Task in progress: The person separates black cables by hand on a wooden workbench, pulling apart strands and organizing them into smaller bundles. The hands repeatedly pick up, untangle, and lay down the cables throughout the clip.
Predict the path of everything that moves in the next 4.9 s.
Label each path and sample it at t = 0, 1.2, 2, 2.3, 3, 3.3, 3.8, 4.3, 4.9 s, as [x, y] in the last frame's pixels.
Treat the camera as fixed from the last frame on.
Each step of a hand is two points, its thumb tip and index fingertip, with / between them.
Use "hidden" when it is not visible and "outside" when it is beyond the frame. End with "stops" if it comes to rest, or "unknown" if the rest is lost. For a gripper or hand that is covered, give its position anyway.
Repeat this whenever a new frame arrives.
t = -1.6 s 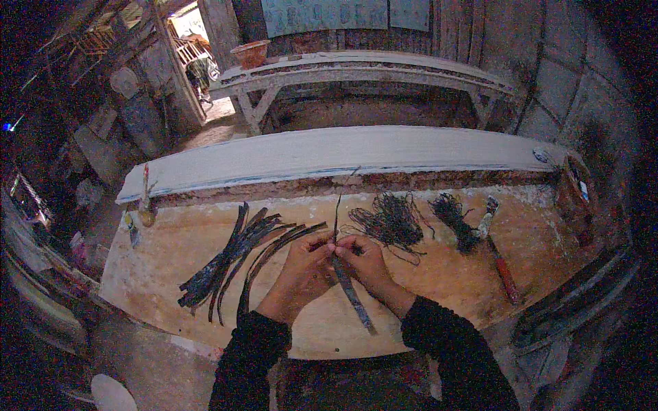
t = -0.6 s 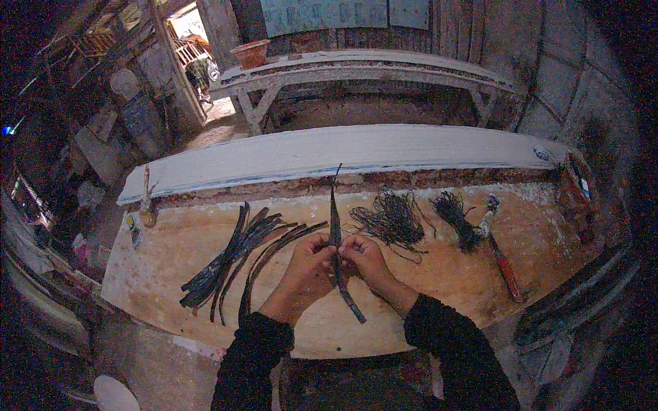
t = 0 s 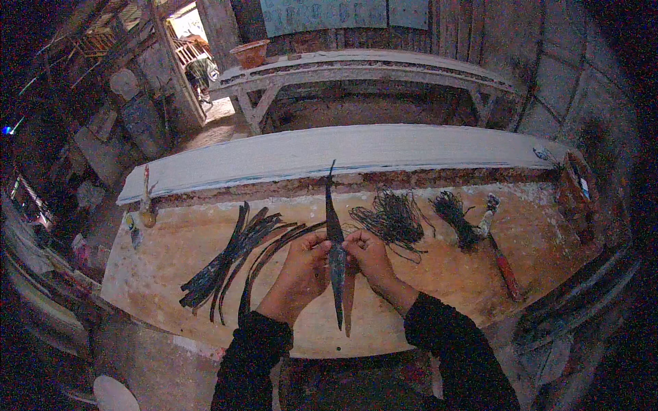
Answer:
wide black strip: [336, 247] [341, 259] [338, 267] [341, 273] [341, 283] [341, 282] [342, 285] [352, 279] [342, 268]
left hand: [333, 242]/[340, 240] [333, 248]/[337, 252] [330, 244]/[330, 249] [332, 248]/[339, 252] [337, 246]/[332, 241] [337, 245]/[334, 242] [332, 243]/[332, 244] [327, 238]/[329, 241] [325, 241]/[325, 233]
right hand: [343, 244]/[346, 243] [340, 240]/[343, 242] [334, 251]/[340, 256] [341, 240]/[343, 247] [338, 250]/[345, 254] [338, 253]/[346, 256] [337, 256]/[344, 258] [342, 243]/[345, 246] [330, 257]/[335, 254]

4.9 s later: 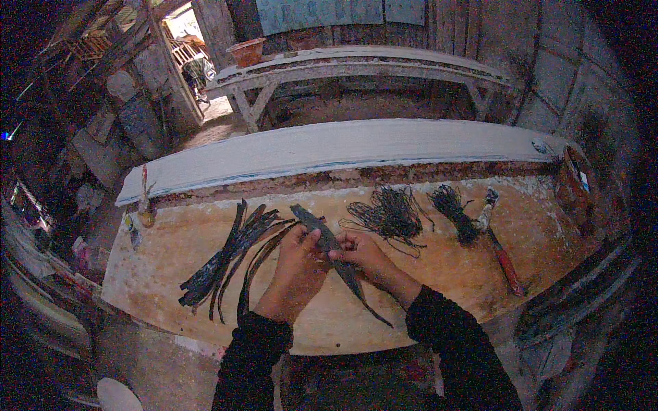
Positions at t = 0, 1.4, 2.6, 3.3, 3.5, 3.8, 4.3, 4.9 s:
wide black strip: [341, 263] [332, 239] [326, 228] [323, 223] [318, 222] [310, 243] [328, 250] [334, 249]
left hand: [323, 237]/[323, 229] [327, 240]/[317, 228] [333, 245]/[338, 241] [323, 234]/[321, 236] [319, 232]/[318, 231] [307, 225]/[311, 222] [332, 240]/[336, 238] [336, 245]/[334, 244]
right hand: [329, 253]/[334, 250] [336, 243]/[340, 249] [336, 246]/[340, 252] [329, 253]/[340, 256] [329, 251]/[337, 256] [326, 275]/[333, 275] [334, 247]/[336, 251] [339, 247]/[342, 251]

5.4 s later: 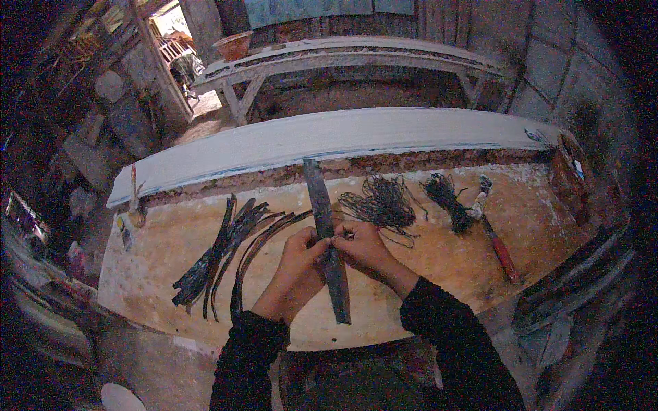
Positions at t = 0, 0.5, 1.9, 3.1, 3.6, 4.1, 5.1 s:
wide black strip: [327, 240] [328, 243] [329, 244] [308, 225] [329, 235] stops
left hand: [330, 238]/[331, 237] [333, 240]/[338, 230] [325, 241]/[335, 236] [307, 222]/[307, 221] [334, 236]/[332, 231] [332, 232]/[333, 234] [336, 235]/[339, 234]
right hand: [331, 240]/[335, 243] [332, 241]/[338, 243] [336, 243]/[339, 241] [338, 224]/[339, 224] [334, 231]/[334, 237] [335, 234]/[336, 238] [337, 239]/[344, 242]

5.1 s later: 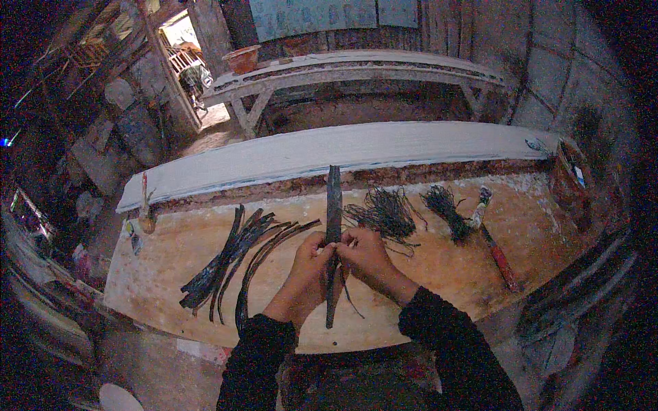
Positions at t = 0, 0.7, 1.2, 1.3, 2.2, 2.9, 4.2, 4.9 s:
wide black strip: [333, 247] [336, 250] [220, 251] [186, 242] [334, 244] [337, 245] [277, 231] [225, 215]
straight narrow black strand: hidden hidden [343, 245] [344, 244] [348, 257] stops
bent narrow black strand: hidden hidden hidden hidden hidden hidden [344, 239] [344, 260]
left hand: [336, 243]/[339, 242] [331, 243]/[335, 235] [188, 236]/[197, 227] [171, 239]/[178, 232] [334, 238]/[334, 239] [334, 242]/[332, 240] [255, 217]/[264, 216] [229, 222]/[232, 217]

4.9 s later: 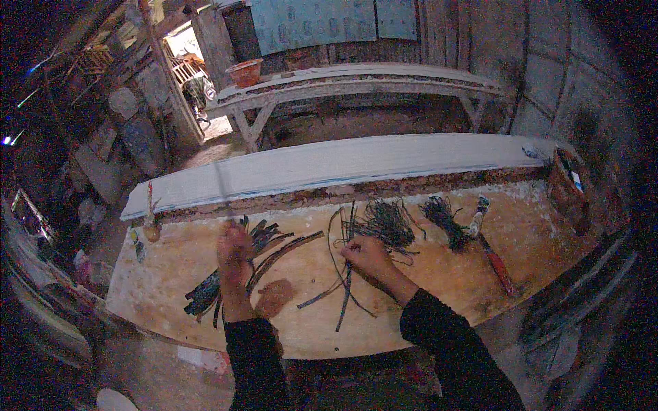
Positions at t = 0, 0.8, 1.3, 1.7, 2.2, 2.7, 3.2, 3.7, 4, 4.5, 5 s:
wide black strip: [230, 226] [298, 242] [282, 241] [257, 235] [262, 230] [322, 236] [330, 242] [329, 244] stops
left hand: [234, 232]/[237, 228] [303, 246]/[302, 242] [287, 241]/[285, 234] [267, 241]/[263, 232] [262, 230]/[262, 227] [323, 242]/[324, 243] [327, 243]/[331, 247] [332, 247]/[335, 249] [326, 241]/[329, 247] stops
right hand: [342, 249]/[349, 250] [370, 214]/[355, 226] [351, 244]/[348, 237] [357, 250]/[348, 240] [378, 226]/[373, 221] [346, 240]/[346, 241] [339, 252]/[338, 251] [336, 253]/[338, 254] [337, 249]/[337, 246] [334, 254]/[330, 250] [336, 258]/[333, 250]

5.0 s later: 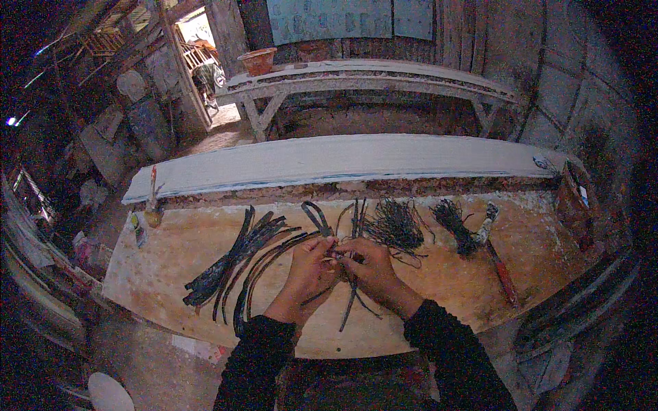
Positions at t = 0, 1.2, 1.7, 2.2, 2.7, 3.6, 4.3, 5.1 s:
wide black strip: [332, 242] [330, 246] [331, 243] [342, 246] stops
left hand: [331, 239]/[337, 243] [334, 244]/[336, 245] [337, 247]/[330, 246] [340, 248]/[339, 247] [339, 248]/[341, 245] [342, 256]/[337, 248] [338, 248]/[321, 231] [339, 250]/[325, 235]

